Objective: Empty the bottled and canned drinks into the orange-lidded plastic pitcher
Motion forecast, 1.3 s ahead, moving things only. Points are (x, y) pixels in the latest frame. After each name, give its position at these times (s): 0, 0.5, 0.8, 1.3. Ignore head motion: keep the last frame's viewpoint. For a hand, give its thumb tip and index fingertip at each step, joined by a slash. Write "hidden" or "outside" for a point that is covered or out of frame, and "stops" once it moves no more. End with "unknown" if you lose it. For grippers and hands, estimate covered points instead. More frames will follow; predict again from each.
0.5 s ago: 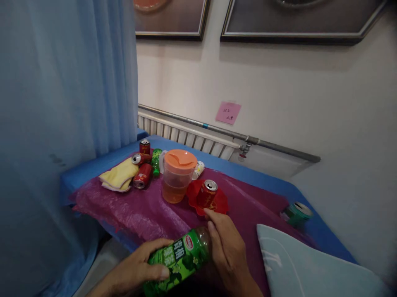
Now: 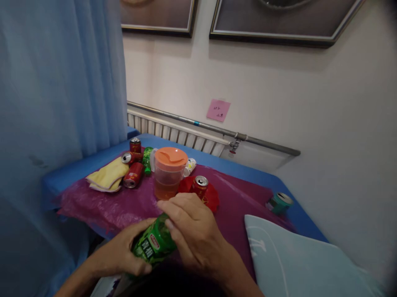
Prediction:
green plastic drink bottle: (153, 245) (156, 231) (155, 233) (131, 171)
green bottle cap: hidden (180, 194) (179, 196) (127, 145)
left hand: (148, 271)/(164, 227) (152, 251)/(159, 219) (152, 255)/(160, 222) (140, 182)/(132, 170)
right hand: (170, 219)/(157, 204) (189, 194)/(186, 182) (183, 199)/(178, 190) (195, 212)/(195, 194)

